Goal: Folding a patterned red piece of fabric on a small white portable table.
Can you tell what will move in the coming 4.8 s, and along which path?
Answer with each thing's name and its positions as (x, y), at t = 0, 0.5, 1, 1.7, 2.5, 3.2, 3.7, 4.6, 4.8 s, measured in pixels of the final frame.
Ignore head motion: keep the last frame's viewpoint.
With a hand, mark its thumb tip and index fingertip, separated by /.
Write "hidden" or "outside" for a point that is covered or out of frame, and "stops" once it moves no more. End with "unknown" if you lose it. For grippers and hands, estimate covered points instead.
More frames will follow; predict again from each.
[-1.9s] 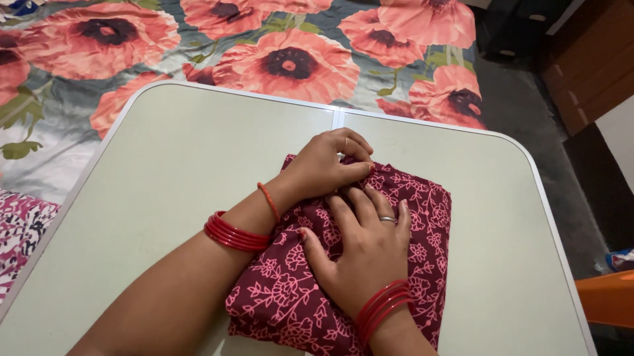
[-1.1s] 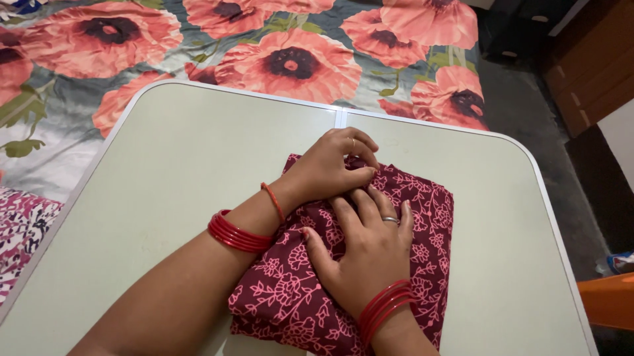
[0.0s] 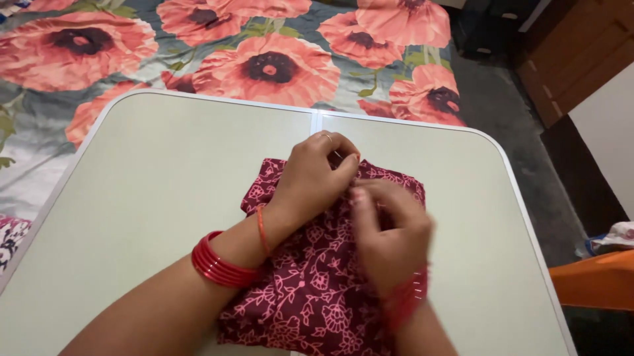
left hand: (354, 158)/(352, 155) (362, 171)/(356, 167) (280, 73)/(278, 72) (358, 173)/(353, 164) (368, 173)/(366, 166) (369, 177)/(371, 172) (345, 167)/(345, 162) (283, 142)/(286, 142) (303, 106)/(304, 101)
right hand: (352, 203)/(355, 194) (359, 202)/(378, 171) (355, 201)/(381, 170) (351, 203)/(381, 168) (395, 192)/(390, 170) (391, 186)/(392, 177) (393, 182)/(393, 175) (410, 179)/(412, 171) (395, 183)/(397, 173)

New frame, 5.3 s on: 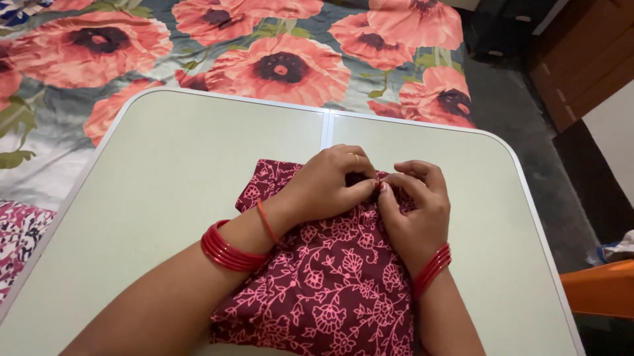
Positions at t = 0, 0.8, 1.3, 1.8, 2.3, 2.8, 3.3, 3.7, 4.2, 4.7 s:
left hand: (372, 185)/(372, 179) (360, 171)/(359, 167) (374, 185)/(374, 177) (365, 172)/(363, 167) (370, 185)/(372, 177) (371, 181)/(369, 176) (372, 186)/(372, 178) (372, 192)/(375, 182) (367, 182)/(367, 175) (372, 186)/(371, 177)
right hand: (385, 186)/(386, 177) (408, 183)/(407, 167) (392, 187)/(388, 179) (442, 184)/(435, 180) (382, 195)/(385, 165) (404, 188)/(409, 184) (389, 191)/(389, 182) (383, 195)/(384, 180) (407, 186)/(409, 183) (387, 192)/(384, 180)

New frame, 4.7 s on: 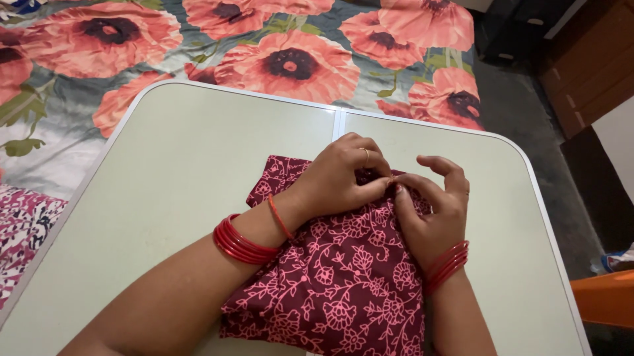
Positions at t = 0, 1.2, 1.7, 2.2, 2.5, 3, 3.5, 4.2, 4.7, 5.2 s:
left hand: (386, 185)/(385, 176) (387, 186)/(388, 176) (384, 177)/(381, 172) (384, 186)/(386, 177) (384, 181)/(383, 175) (385, 181)/(384, 174) (384, 179)/(383, 172) (386, 178)/(385, 171) (386, 181)/(383, 173) (380, 173)/(377, 167)
right hand: (400, 191)/(398, 179) (399, 189)/(400, 174) (444, 187)/(442, 185) (397, 191)/(397, 177) (407, 187)/(407, 179) (416, 185)/(419, 165) (405, 187)/(407, 179) (404, 184)/(408, 159) (404, 185)/(405, 176) (456, 185)/(455, 183)

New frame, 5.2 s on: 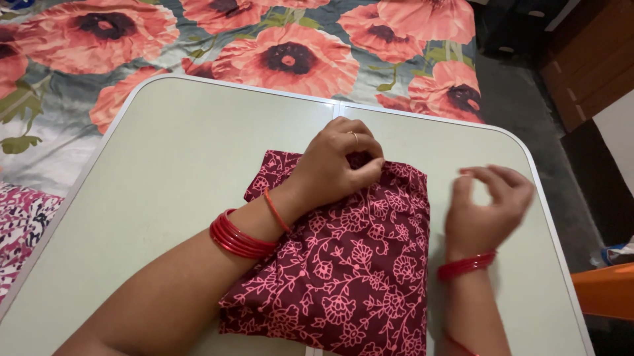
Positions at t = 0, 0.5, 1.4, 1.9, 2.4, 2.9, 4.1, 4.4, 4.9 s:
maroon floral patterned fabric: (330, 249) (329, 250) (332, 250) (329, 249) (330, 248) (332, 249) (329, 247) (335, 244) (328, 236)
left hand: (381, 167)/(378, 162) (385, 172)/(382, 166) (385, 169)/(382, 165) (385, 177)/(386, 168) (383, 165)/(379, 161) (379, 164)/(378, 155) (380, 162)/(365, 116) (392, 240)/(370, 176) (325, 195)/(295, 151)
right hand: (457, 180)/(457, 178) (407, 176)/(414, 157) (471, 177)/(469, 177) (402, 179)/(400, 166) (423, 177)/(420, 171) (424, 174)/(427, 159) (367, 202)/(381, 162) (372, 202)/(381, 163) (365, 208)/(393, 168)

